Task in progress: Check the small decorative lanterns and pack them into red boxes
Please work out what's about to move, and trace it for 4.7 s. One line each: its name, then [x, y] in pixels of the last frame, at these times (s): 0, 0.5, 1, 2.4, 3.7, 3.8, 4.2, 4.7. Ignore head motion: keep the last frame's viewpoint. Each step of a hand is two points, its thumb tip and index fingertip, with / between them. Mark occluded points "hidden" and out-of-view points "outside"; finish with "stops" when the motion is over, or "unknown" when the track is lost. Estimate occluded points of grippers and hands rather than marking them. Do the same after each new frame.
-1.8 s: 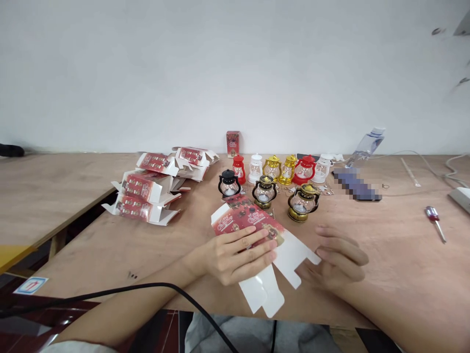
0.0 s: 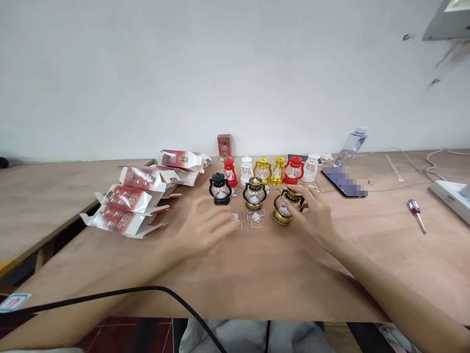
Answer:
antique bronze lantern: [289, 205] [257, 221] [250, 213] [250, 220] [246, 222] [243, 223] [238, 216] [225, 217]
thin wire lantern handle: hidden hidden hidden [270, 221] [273, 217] [270, 222] [292, 207] [285, 196]
left hand: [223, 223]/[236, 218] [261, 248]/[250, 230] [252, 238]/[244, 226] [248, 235]/[240, 221] [234, 221]/[230, 221] [233, 220]/[230, 220] [226, 214]/[226, 213] [236, 224]/[224, 206]
right hand: [287, 201]/[288, 187] [273, 227]/[274, 206] [260, 242]/[261, 240] [271, 226]/[275, 235] [271, 218]/[273, 228] [270, 219]/[272, 229] [293, 197]/[292, 206] [293, 191]/[293, 197]

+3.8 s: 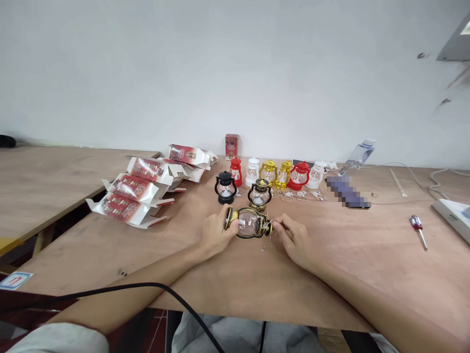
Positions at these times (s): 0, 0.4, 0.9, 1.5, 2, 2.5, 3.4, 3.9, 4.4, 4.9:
antique bronze lantern: [248, 223] [245, 216] [232, 215] [238, 223] [247, 238] [250, 245] [246, 232] [251, 244] [251, 248] [252, 251]
thin wire lantern handle: [276, 225] [298, 211] [291, 200] [280, 219] stops
left hand: [239, 219]/[234, 219] [233, 213]/[232, 212] [242, 223]/[232, 205] [247, 229]/[248, 211] [256, 243]/[258, 223] [261, 251]/[261, 230] [252, 237]/[255, 216] [257, 246]/[261, 224] [261, 255]/[262, 228] [261, 253]/[263, 228]
right hand: [275, 221]/[276, 232] [299, 202]/[297, 211] [299, 196]/[299, 202] [273, 221]/[280, 225] [259, 246]/[257, 244] [262, 247]/[260, 253] [282, 220]/[280, 225] [262, 240]/[259, 241] [261, 244]/[258, 248] [265, 244]/[259, 248]

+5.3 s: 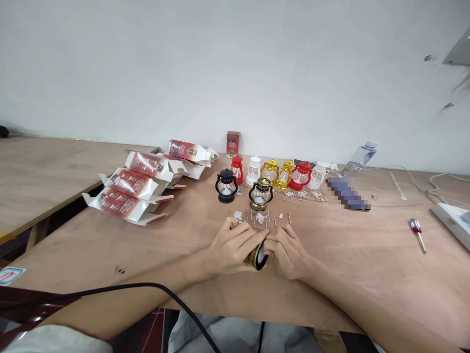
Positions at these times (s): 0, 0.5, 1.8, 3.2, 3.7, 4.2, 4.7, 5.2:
antique bronze lantern: [256, 255] [256, 257] [253, 246] [249, 237] [252, 242] stops
small white battery cover: hidden [264, 256] [281, 216] stops
left hand: [266, 259]/[268, 232] [265, 262]/[265, 236] [262, 251]/[262, 228] [259, 245]/[259, 219] [260, 245]/[261, 224] [262, 250]/[263, 228] [263, 250]/[263, 228] [259, 247]/[262, 228]
right hand: [272, 248]/[264, 254] [269, 255]/[266, 262] [262, 247]/[260, 250] [280, 213]/[284, 217] [263, 243]/[261, 245] [263, 248]/[261, 251] [262, 250]/[260, 249] [268, 253]/[258, 250]

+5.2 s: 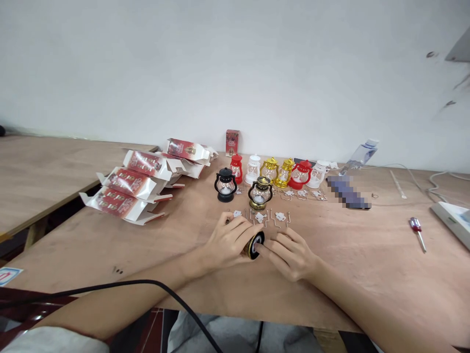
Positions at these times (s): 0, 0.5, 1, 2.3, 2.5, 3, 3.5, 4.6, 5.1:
antique bronze lantern: [253, 244] [254, 245] [251, 241] [249, 238] [246, 232] [260, 240] [284, 208] [277, 196] [277, 196]
left hand: [258, 247]/[261, 228] [263, 251]/[262, 228] [260, 249]/[260, 225] [255, 244]/[258, 224] [253, 242]/[257, 221] [261, 271]/[269, 278] [258, 266]/[275, 263] [257, 264]/[267, 261] [258, 267]/[266, 264]
right hand: [268, 253]/[257, 250] [264, 250]/[261, 253] [279, 213]/[282, 219] [278, 218]/[279, 221] [278, 213]/[281, 218] [276, 225]/[252, 232] [293, 209]/[283, 202] [310, 190]/[313, 181] [238, 132]/[242, 119]

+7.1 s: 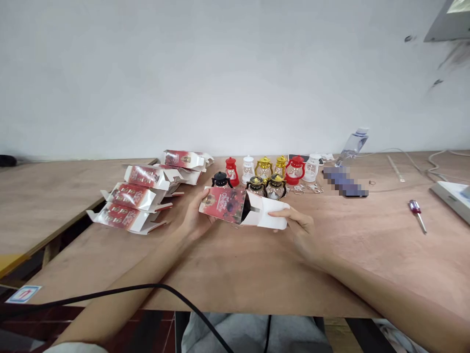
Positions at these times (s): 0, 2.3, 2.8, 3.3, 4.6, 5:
red printed cardboard box: [229, 206] [209, 239] [248, 261] [287, 198] [281, 191] [273, 193]
left hand: [213, 189]/[217, 192] [196, 188]/[213, 180] [265, 319]/[238, 257] [275, 215]/[272, 194] [254, 202]/[270, 198] [257, 198]/[246, 202]
right hand: [282, 213]/[268, 214] [320, 178]/[320, 173] unknown

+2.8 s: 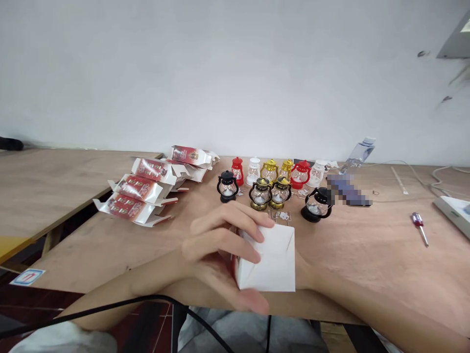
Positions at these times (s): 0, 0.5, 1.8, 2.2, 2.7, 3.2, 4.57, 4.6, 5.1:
red printed cardboard box: [263, 257] [297, 200] [291, 194] [283, 195] [273, 217] [271, 237] [280, 249] [280, 251] [170, 123]
left hand: [282, 312]/[252, 253] [287, 216]/[287, 195] [266, 202]/[283, 199] [270, 198]/[257, 201] [245, 209]/[258, 205] [253, 214]/[257, 219] [260, 263]/[267, 248] [259, 254]/[265, 245] [150, 118]/[145, 109]

